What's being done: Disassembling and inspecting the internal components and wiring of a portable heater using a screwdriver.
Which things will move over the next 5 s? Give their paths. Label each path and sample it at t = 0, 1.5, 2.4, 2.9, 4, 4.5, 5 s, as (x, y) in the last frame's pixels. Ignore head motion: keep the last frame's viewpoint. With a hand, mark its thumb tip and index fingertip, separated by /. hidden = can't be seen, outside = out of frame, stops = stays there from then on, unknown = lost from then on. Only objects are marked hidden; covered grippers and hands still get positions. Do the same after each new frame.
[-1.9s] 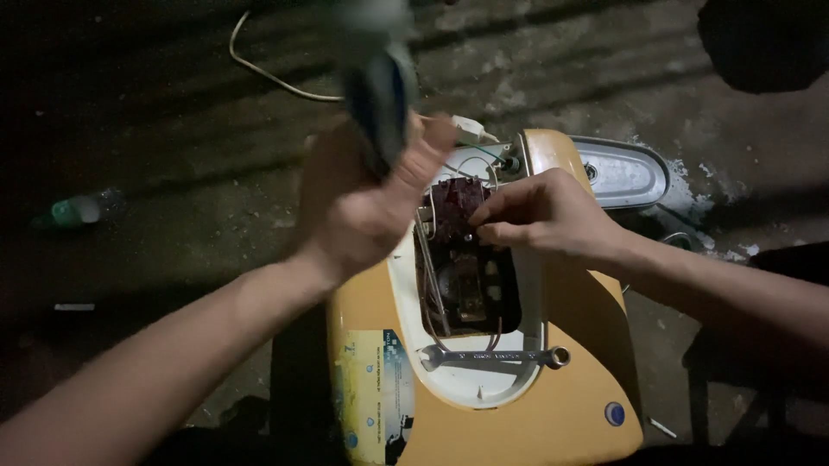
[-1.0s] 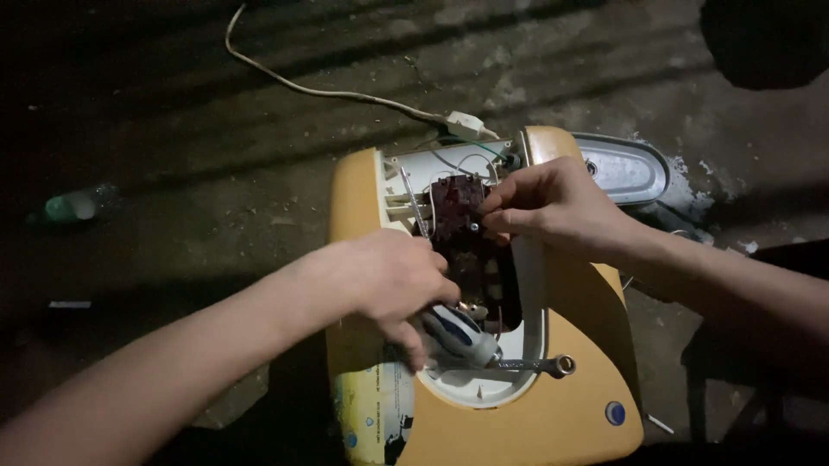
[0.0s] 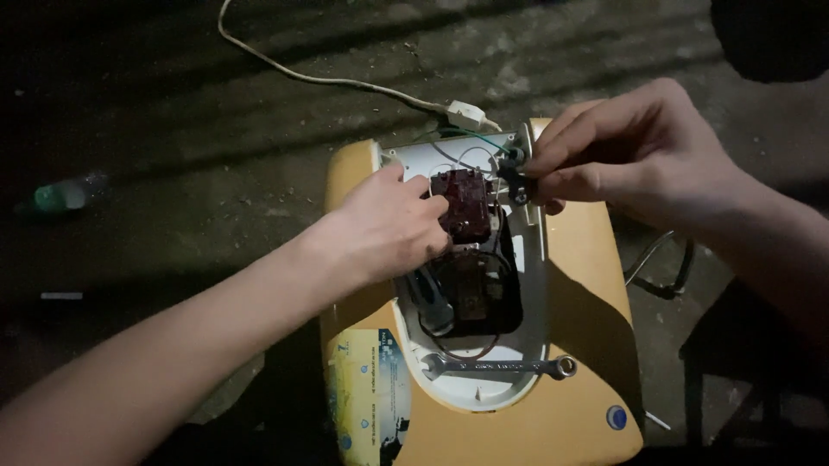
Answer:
metal screwdriver shaft: (392, 160) (387, 80) (417, 138) (416, 68) (432, 93) (443, 99) (435, 88)
small black part with screw: (516, 184) (508, 181) (500, 203) (489, 194) stops
left hand: (423, 238)/(414, 242) (369, 39)/outside (420, 124)/outside (451, 139)/(476, 120) (483, 161)/(478, 116) (488, 161)/(487, 115) (463, 138)/(456, 99)
right hand: (559, 189)/(539, 175) (537, 177)/(525, 146) (519, 197)/(503, 167) (511, 188)/(497, 167) (505, 193)/(490, 177) stops

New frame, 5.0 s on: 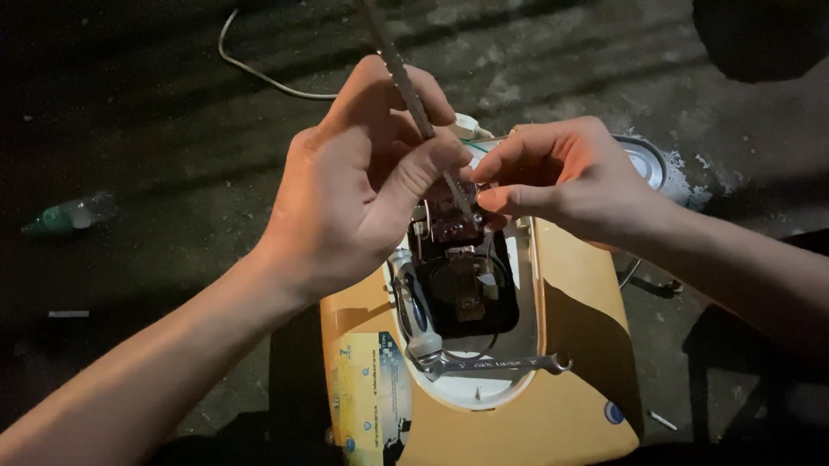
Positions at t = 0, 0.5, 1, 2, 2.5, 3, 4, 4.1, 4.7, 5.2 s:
metal screwdriver shaft: (414, 106) (416, 110) (408, 115) (420, 121) (464, 163) (467, 196) (461, 220) (461, 219) (448, 210) (449, 209)
small black part with screw: (481, 205) (478, 210) (479, 221) (472, 224) hidden hidden hidden hidden hidden hidden
left hand: (446, 152)/(437, 115) (446, 146)/(441, 115) (445, 142)/(435, 112) (452, 159)/(441, 126) (477, 221)/(470, 197) (474, 245)/(473, 223) (469, 251)/(461, 239) (473, 251)/(462, 239) (466, 248)/(456, 231) (469, 248)/(458, 230)
right hand: (496, 207)/(479, 185) (498, 193)/(479, 175) (495, 225)/(475, 193) (491, 216)/(471, 193) (478, 235)/(477, 234) (473, 254)/(475, 253) (517, 267)/(486, 252) (491, 268)/(482, 253) stops

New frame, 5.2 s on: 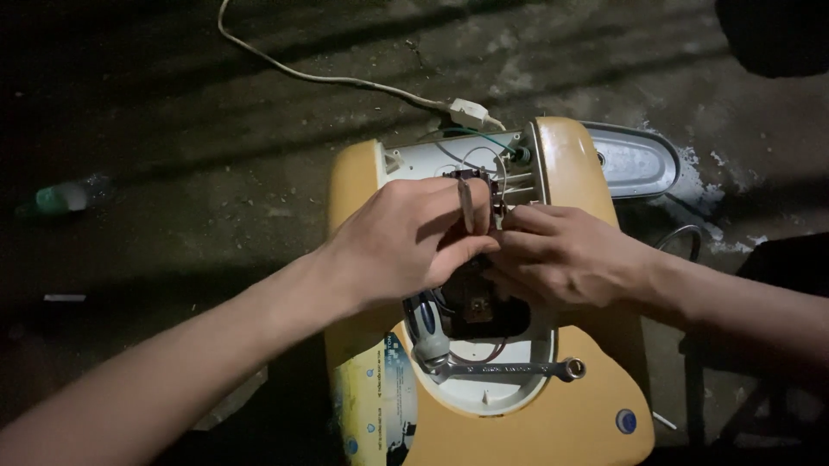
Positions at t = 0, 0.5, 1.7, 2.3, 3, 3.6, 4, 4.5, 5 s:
metal screwdriver shaft: (466, 207) (460, 204) (443, 192) (437, 173) (435, 171) (421, 156) (447, 154) (461, 204) (462, 208)
left hand: (485, 249)/(475, 229) (479, 244)/(470, 227) (474, 226)/(462, 221) (467, 192)/(457, 192) (465, 191)/(458, 186) (450, 165)/(446, 169) (430, 181)/(430, 176) (452, 243)/(446, 218) (440, 246)/(439, 216)
right hand: (505, 271)/(494, 257) (503, 283)/(487, 269) (498, 289)/(479, 267) (486, 289)/(476, 279) (489, 268)/(499, 277) (494, 275)/(486, 261) (507, 267)/(477, 231) (516, 213)/(495, 201) (526, 189)/(510, 170)

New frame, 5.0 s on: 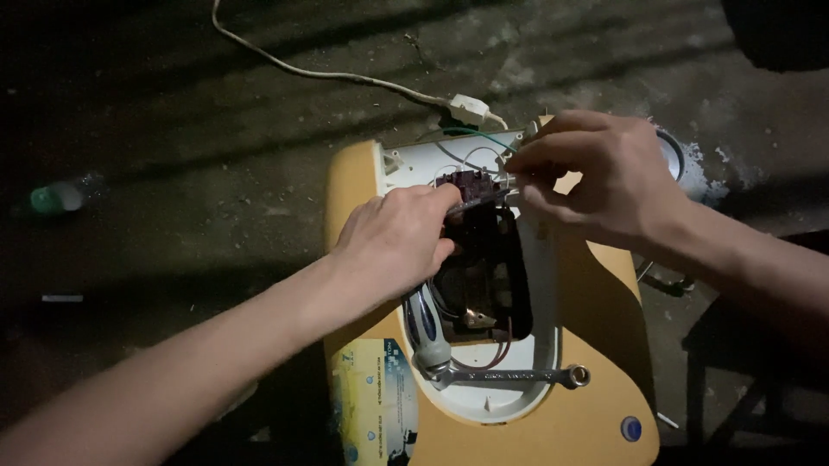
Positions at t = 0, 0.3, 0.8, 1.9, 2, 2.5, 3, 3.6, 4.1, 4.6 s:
metal screwdriver shaft: (464, 205) (465, 228) (471, 255) (486, 314) (487, 316) (477, 283) (461, 273) (490, 286) (449, 275) (439, 260)
left hand: (441, 244)/(440, 213) (444, 259)/(445, 223) (440, 291)/(440, 264) (462, 354)/(461, 321) (462, 356)/(459, 324) (473, 336)/(461, 311) (485, 322)/(473, 317) (481, 319)/(497, 282) (491, 302)/(491, 283) (470, 298)/(475, 277)
right hand: (530, 185)/(513, 166) (530, 181)/(518, 164) (506, 214)/(486, 194) (471, 232)/(468, 231) (473, 232)/(467, 227) (475, 234)/(461, 228) (472, 235)/(464, 228) (472, 233)/(461, 227) (477, 225)/(465, 231) (479, 253)/(470, 231)

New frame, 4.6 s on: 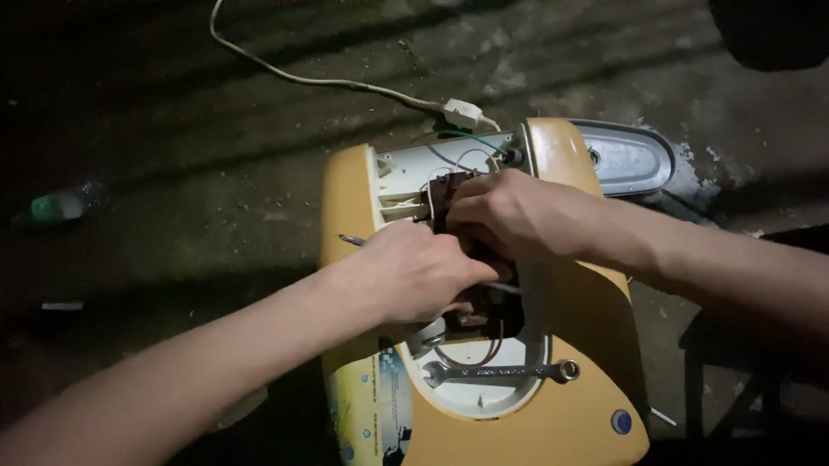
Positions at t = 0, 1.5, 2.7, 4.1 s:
metal screwdriver shaft: (434, 264) (443, 406) (507, 285) (396, 164)
left hand: (465, 301)/(470, 280) (414, 409)/(436, 386) (467, 279)/(473, 292) (394, 173)/(392, 174)
right hand: (473, 257)/(463, 235) (496, 258)/(477, 249) (525, 184)/(525, 169) (484, 155)/(474, 149)

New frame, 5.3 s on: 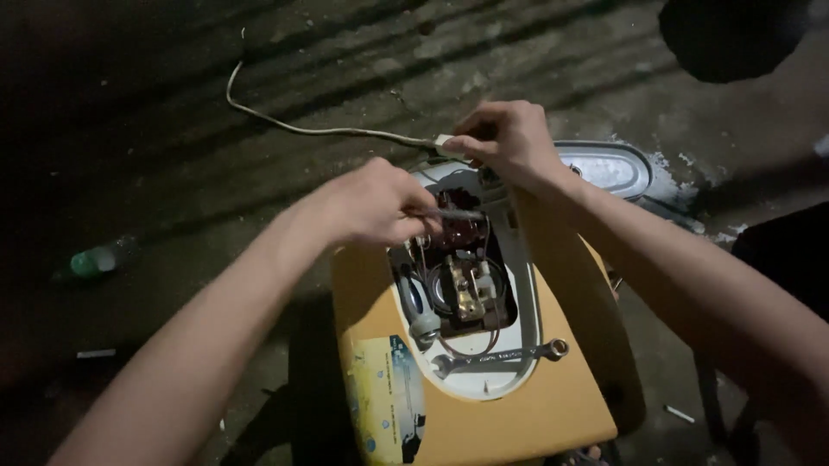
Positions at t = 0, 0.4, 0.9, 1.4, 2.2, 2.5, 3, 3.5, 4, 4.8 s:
metal screwdriver shaft: (434, 212) (456, 253) (465, 224) (440, 182) (431, 177) (454, 192) (457, 187) (450, 183) (416, 188) (409, 179)
left hand: (418, 223)/(430, 230) (455, 261)/(462, 254) (463, 235)/(464, 222) (443, 221)/(461, 207) (438, 222)/(430, 176) (466, 247)/(446, 174) (458, 249)/(435, 197) (453, 242)/(436, 193) (420, 212)/(414, 210) (401, 194)/(400, 211)
right hand: (447, 138)/(457, 131) (450, 142)/(465, 138) (450, 142)/(464, 136) (455, 143)/(464, 137) (467, 133)/(474, 128) (468, 130)/(473, 123) (468, 133)/(470, 122) (470, 132)/(471, 125) (482, 122)/(489, 153) (469, 246)/(475, 223)

